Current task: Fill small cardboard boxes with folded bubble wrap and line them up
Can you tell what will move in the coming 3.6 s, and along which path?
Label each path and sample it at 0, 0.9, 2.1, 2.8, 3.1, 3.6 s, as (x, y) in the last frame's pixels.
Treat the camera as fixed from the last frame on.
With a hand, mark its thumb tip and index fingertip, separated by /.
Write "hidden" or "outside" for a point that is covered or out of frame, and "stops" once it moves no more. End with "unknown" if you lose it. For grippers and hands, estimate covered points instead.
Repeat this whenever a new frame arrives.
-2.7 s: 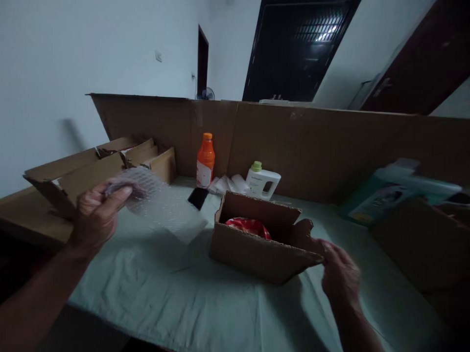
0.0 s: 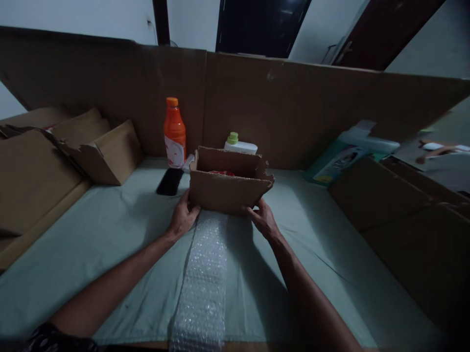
bubble wrap strip: (203, 282) (204, 274) (210, 253) (210, 254) (212, 270) (211, 263)
left hand: (198, 206)/(194, 188) (177, 330)/(195, 327) (189, 280)/(195, 252) (190, 282)/(196, 260) (184, 299)/(198, 283) (186, 283)/(188, 262)
right hand: (244, 206)/(246, 197) outside (214, 312)/(204, 297) (216, 302)/(207, 290) (215, 305)/(207, 294) (220, 291)/(212, 281)

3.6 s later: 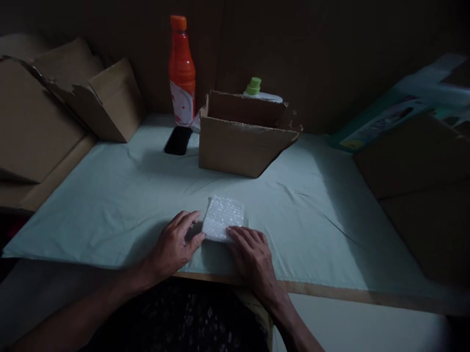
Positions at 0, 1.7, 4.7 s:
small cardboard box with red packets: (244, 135) (250, 134) (87, 157)
bubble wrap strip: (223, 219) hidden (92, 129)
left hand: (201, 232)/(202, 215) (208, 151)/(224, 145) (90, 200)/(62, 193)

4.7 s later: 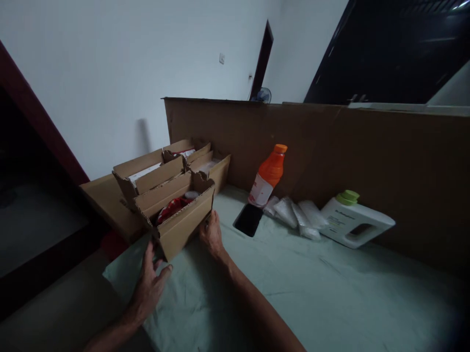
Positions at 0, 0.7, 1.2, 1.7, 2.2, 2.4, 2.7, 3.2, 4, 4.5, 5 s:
small cardboard box with red and white packets: hidden hidden hidden hidden outside outside outside outside (405, 325) (406, 322) (422, 331)
bubble wrap strip: hidden hidden hidden hidden hidden hidden hidden hidden (305, 216) (292, 212) (288, 348)

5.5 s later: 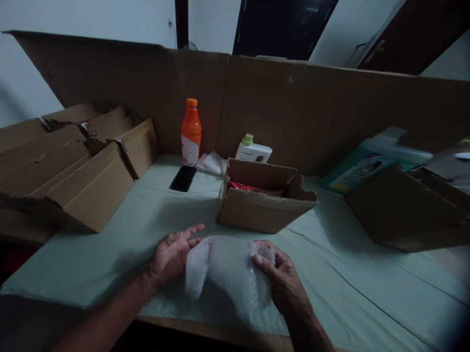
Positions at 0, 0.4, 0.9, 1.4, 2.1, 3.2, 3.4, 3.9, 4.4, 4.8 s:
small cardboard box with red and white packets: (263, 198) (263, 198) (263, 198) (261, 199) (235, 185) (245, 180) stops
bubble wrap strip: (229, 272) (233, 261) (235, 279) (237, 277) (233, 278) (219, 272) (219, 272) (214, 277) (228, 256) (227, 253)
left hand: (186, 234)/(203, 227) (218, 249)/(225, 220) (199, 271)/(206, 268) (226, 226)/(223, 200) (176, 294)/(204, 287) (223, 211)/(218, 187) (208, 217)/(211, 194) (168, 310)/(192, 311) (211, 267)/(205, 241) (208, 278)/(209, 253)
right hand: (254, 256)/(250, 252) (242, 252)/(242, 249) (286, 241)/(284, 240) (278, 220)/(282, 216) (280, 258)/(280, 252) (261, 197)/(261, 197) (265, 205)/(266, 199) (237, 241)/(231, 232) (260, 292)/(253, 276) (233, 299)/(224, 289)

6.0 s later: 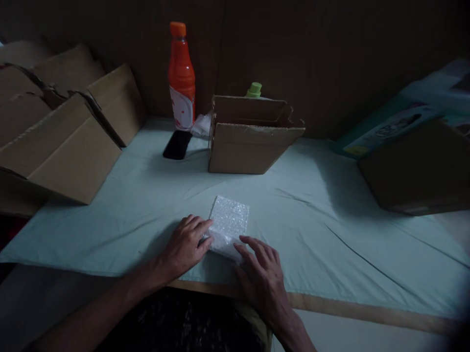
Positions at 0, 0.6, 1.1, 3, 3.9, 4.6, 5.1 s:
small cardboard box with red and white packets: (251, 136) (251, 136) (251, 136) (238, 202) (234, 202) (236, 188) (243, 192)
bubble wrap strip: (227, 228) (218, 243) (223, 247) (255, 177) hidden (203, 199) (203, 199)
left hand: (209, 235)/(216, 224) (216, 247)/(222, 238) (223, 259)/(222, 242) (170, 213)/(186, 208) (171, 215)/(187, 206) (169, 212)/(155, 178) (196, 223)/(187, 189)
right hand: (238, 257)/(232, 243) (229, 255)/(224, 247) (233, 255)/(233, 247) (261, 171)/(265, 171) (196, 189)/(198, 192) (331, 208)/(323, 199) (257, 223)/(260, 222)

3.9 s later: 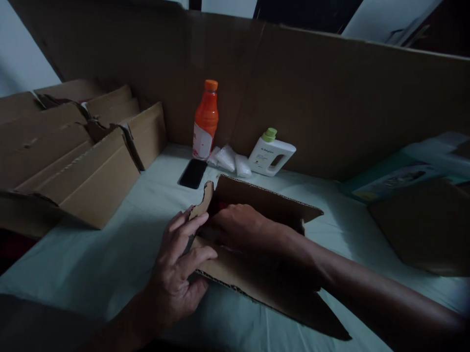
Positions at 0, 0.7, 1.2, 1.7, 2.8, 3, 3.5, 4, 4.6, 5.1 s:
small cardboard box with red and white packets: (261, 254) (263, 238) (265, 239) (141, 223) (166, 143) stops
left hand: (195, 263)/(215, 257) (190, 256)/(181, 218) (215, 269)/(208, 229) (140, 292)/(115, 269) (178, 178)/(162, 159) (178, 182)/(166, 167) (194, 188)/(187, 170) (182, 190)/(179, 173) (149, 194)/(153, 182) (172, 183)/(173, 169)
right hand: (217, 230)/(218, 232) (364, 276)/(351, 261) (279, 276)/(278, 271) (185, 214)/(185, 197) (177, 210)/(174, 193) (178, 210)/(171, 205) (177, 219)/(168, 220) stops

